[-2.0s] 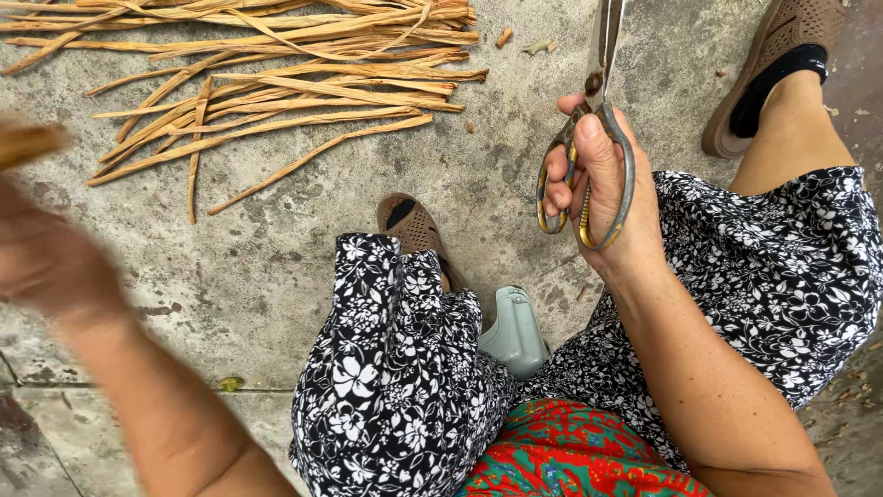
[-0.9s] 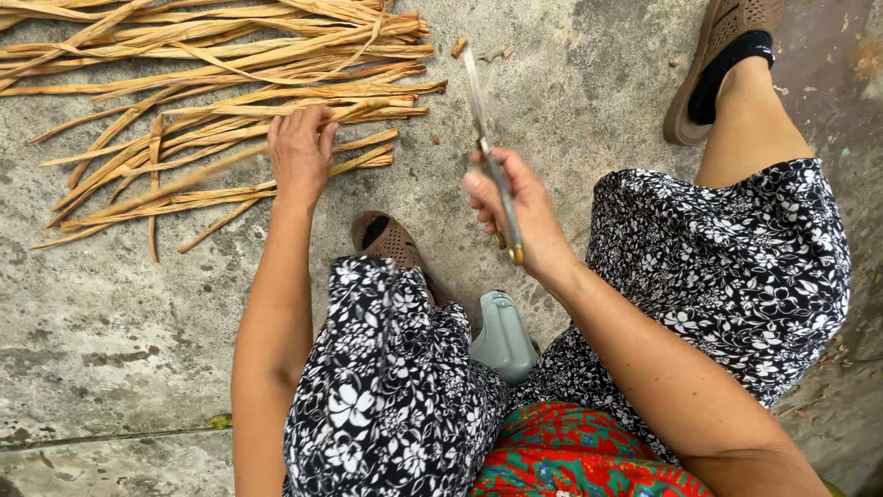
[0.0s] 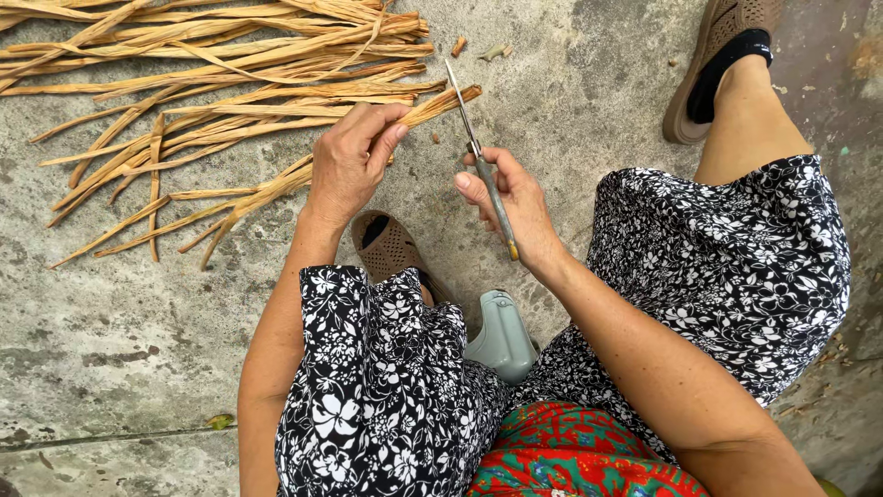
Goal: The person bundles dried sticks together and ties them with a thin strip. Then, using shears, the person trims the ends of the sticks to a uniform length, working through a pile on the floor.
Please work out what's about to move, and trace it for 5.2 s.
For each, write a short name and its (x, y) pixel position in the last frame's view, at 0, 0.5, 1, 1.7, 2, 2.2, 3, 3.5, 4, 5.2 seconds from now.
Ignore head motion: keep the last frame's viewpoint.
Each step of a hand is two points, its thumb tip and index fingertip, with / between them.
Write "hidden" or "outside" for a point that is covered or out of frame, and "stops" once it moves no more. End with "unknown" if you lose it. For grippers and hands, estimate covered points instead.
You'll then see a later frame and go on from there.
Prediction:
metal shears: (477, 155) (507, 149) (504, 148) (500, 150) (470, 171) (460, 178) (493, 162) (493, 158) (493, 156) (456, 181)
dried tan stalk: (306, 166) (288, 134) (219, 166) (217, 172) (217, 172) (217, 172) (217, 172) hidden hidden hidden
flat dried stalk: hidden hidden (275, 112) (278, 116) (272, 134) (276, 155) (263, 138) (250, 164) (274, 143) hidden
bunch of dried stalks: hidden hidden hidden hidden hidden hidden hidden hidden (268, 127) (280, 172)
left hand: (407, 129)/(404, 111) (403, 122)/(403, 98) (353, 147)/(354, 130) (362, 110)/(357, 105) (356, 121)/(350, 118) (371, 138)/(363, 135) (350, 120)/(348, 118) (344, 139)/(335, 133) (376, 144)/(365, 132) (392, 136)/(388, 133)
right hand: (459, 180)/(467, 164) (480, 162)/(485, 159) (482, 158)/(485, 162) (477, 161)/(480, 160) (448, 187)/(463, 173) (437, 196)/(457, 180) (467, 172)/(474, 170) (473, 169)/(475, 169) (472, 169)/(474, 169) (432, 205)/(459, 176)

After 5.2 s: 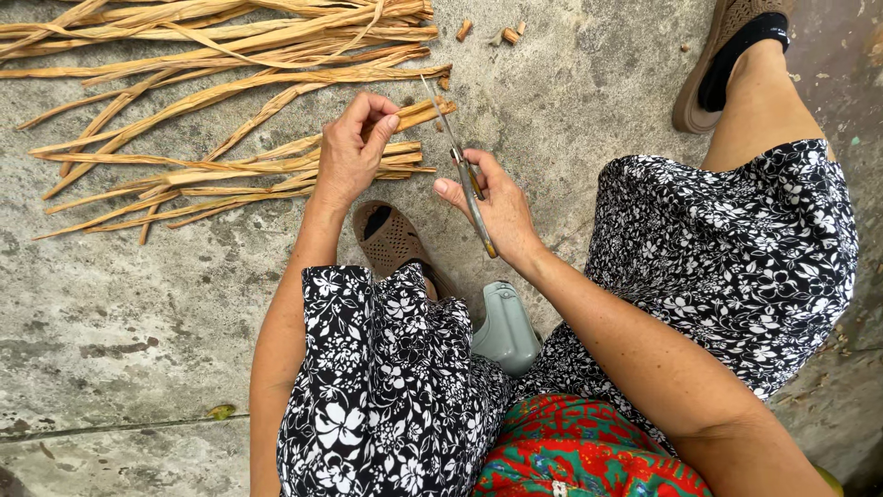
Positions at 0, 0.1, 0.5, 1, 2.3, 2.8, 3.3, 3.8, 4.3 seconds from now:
metal shears: (459, 163) (461, 162) (473, 164) (474, 165) (495, 149) (493, 149) (491, 142) (489, 143) (497, 151)
bunch of dried stalks: (283, 152) (284, 151) (288, 133) (291, 136) (252, 124) (181, 113) (84, 97) (222, 183) (222, 183)
left hand: (395, 116)/(391, 114) (398, 118)/(393, 116) (409, 116)/(404, 113) (412, 120)/(410, 114) (289, 116)/(298, 113) unknown
right hand: (436, 187)/(462, 159) (437, 186)/(463, 159) (449, 182)/(462, 174) (452, 181)/(465, 175) (468, 161)/(479, 157) (469, 159)/(477, 155) (468, 155)/(474, 152) (467, 159)/(473, 154) (475, 162)/(479, 161)

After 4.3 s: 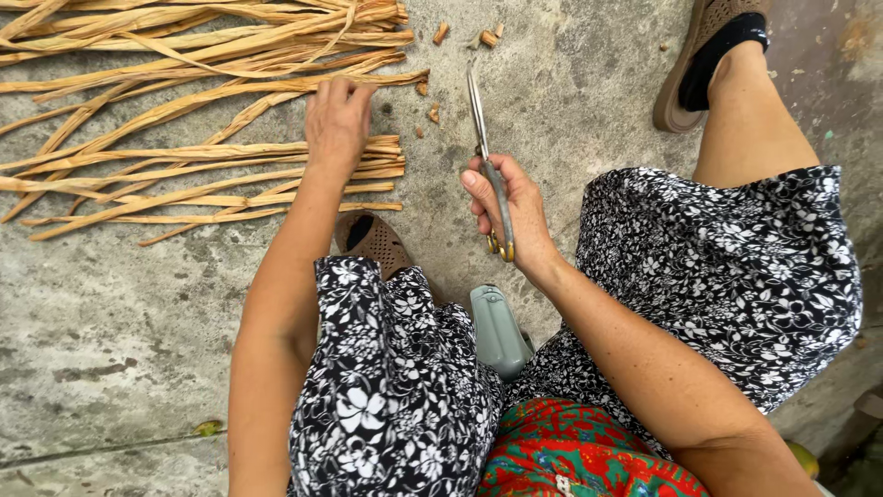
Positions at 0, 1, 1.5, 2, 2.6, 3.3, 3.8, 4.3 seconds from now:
metal shears: (486, 160) (461, 167) (478, 163) (477, 160) (486, 155) (483, 163) (449, 178) (446, 186)
long dark-tipped dried stalk: (228, 90) (252, 165) (239, 147) outside (221, 108) (221, 142) hidden hidden
brown-ended dried stalks: hidden (258, 115) (258, 115) (258, 115) (258, 115) (263, 128) (234, 176) (233, 180)
left hand: (373, 89)/(381, 71) (399, 136)/(396, 124) (346, 119)/(357, 105) (62, 108)/(65, 80) (365, 133)/(339, 84) (353, 106)/(341, 84) (360, 144)/(356, 130) (357, 136)/(357, 127)
right hand: (463, 174)/(467, 170) (438, 187)/(453, 165) (453, 175)/(464, 173) (454, 172)/(463, 169) (462, 170)/(467, 165) (461, 176)/(468, 169) (430, 192)/(441, 180) (424, 199)/(438, 188)

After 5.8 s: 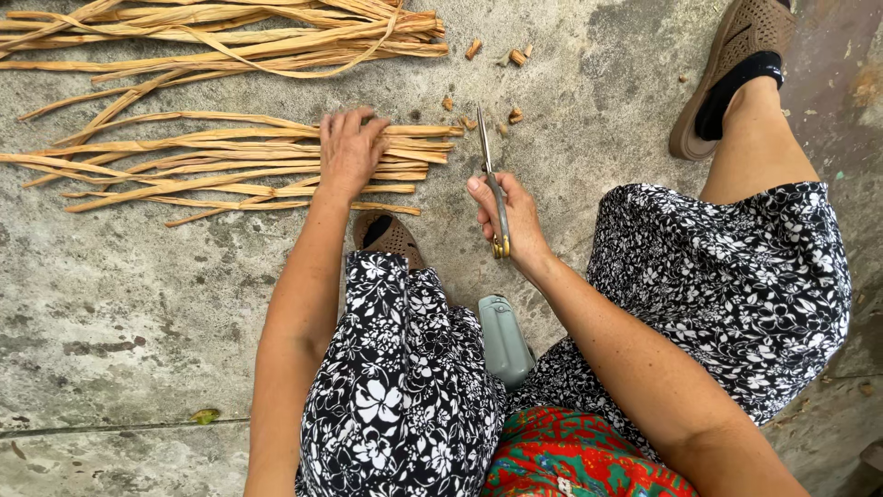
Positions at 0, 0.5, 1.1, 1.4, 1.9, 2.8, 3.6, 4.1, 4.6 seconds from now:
metal shears: (490, 177) (495, 177) (495, 177) (492, 174) (481, 161) (508, 155) (510, 165) stops
brown-ended dried stalks: (269, 127) (261, 126) (253, 119) (253, 119) (253, 119) (253, 119) hidden hidden hidden
thin curved dried strip: (298, 75) (298, 75) (298, 73) (312, 92) (318, 120) (61, 137) (300, 161) stops
bunch of broad dried stalks: hidden hidden hidden hidden (261, 53) (261, 53) (260, 60) (257, 88) (261, 92)
wide pale dried stalk: hidden hidden hidden hidden hidden (233, 39) (245, 27) (245, 67) (245, 67)
left hand: (399, 130)/(398, 110) (363, 117)/(361, 109) (374, 63)/(356, 40) (372, 59)/(372, 61) (409, 139)/(412, 126) (56, 155)/(61, 137) (366, 62)/(366, 20) (359, 102)/(368, 81) (371, 82)/(373, 65)
right hand: (467, 180)/(474, 189) (476, 181)/(479, 187) (477, 185)/(480, 194) (474, 181)/(476, 184) (466, 176)/(465, 170) (485, 162)/(487, 165) (487, 171)/(488, 172) stops

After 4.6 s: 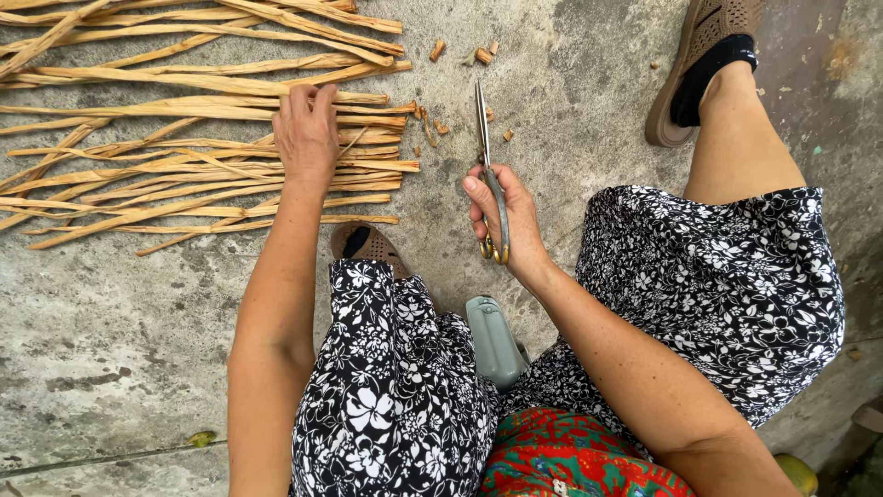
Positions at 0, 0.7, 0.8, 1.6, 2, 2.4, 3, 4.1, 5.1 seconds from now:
metal shears: (488, 171) (486, 172) (486, 171) (451, 180) (467, 179) (478, 173) (474, 178) (475, 184) (490, 183)
bunch of broad dried stalks: (218, 109) (222, 111) (222, 112) (213, 148) (215, 148) (211, 123) (217, 120) (219, 162) (210, 152)
left hand: (337, 88)/(337, 71) (366, 91)/(365, 92) (365, 98)/(368, 95) (364, 132)/(364, 129) (375, 138)/(371, 133) (358, 103)/(353, 93) (364, 111)/(357, 114) (385, 148)/(378, 130) (361, 52)/(368, 25)
right hand: (465, 179)/(468, 179) (463, 184)/(467, 183) (463, 184)/(467, 183) (431, 197)/(438, 180) (442, 188)/(448, 189) (458, 183)/(461, 186) (451, 187)/(457, 183) (445, 192)/(457, 193) (467, 191)/(471, 193)

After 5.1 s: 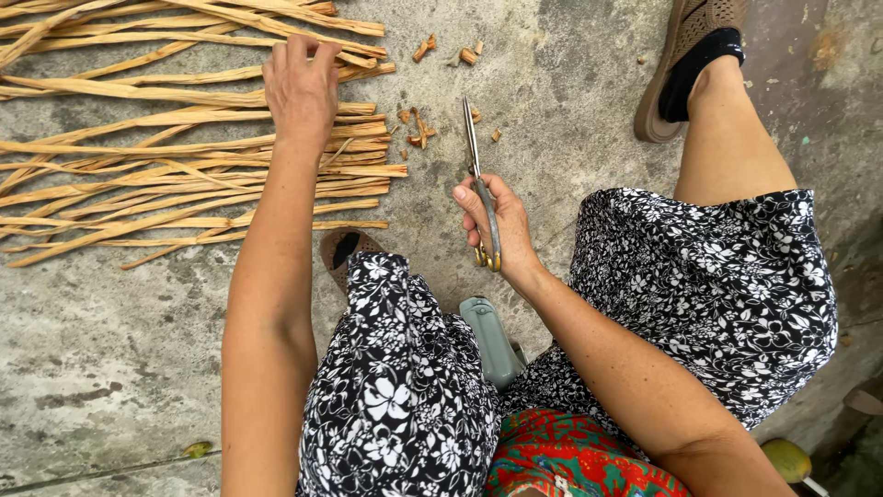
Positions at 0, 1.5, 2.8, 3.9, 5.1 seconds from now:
long dried stalk: (228, 39) outside hidden (176, 110) (178, 112)
left hand: (341, 49)/(347, 20) outside unknown
right hand: (455, 189)/(460, 190) (439, 184)/(445, 182) (440, 182)/(446, 179) (455, 190)/(459, 187) (458, 193)/(461, 190)

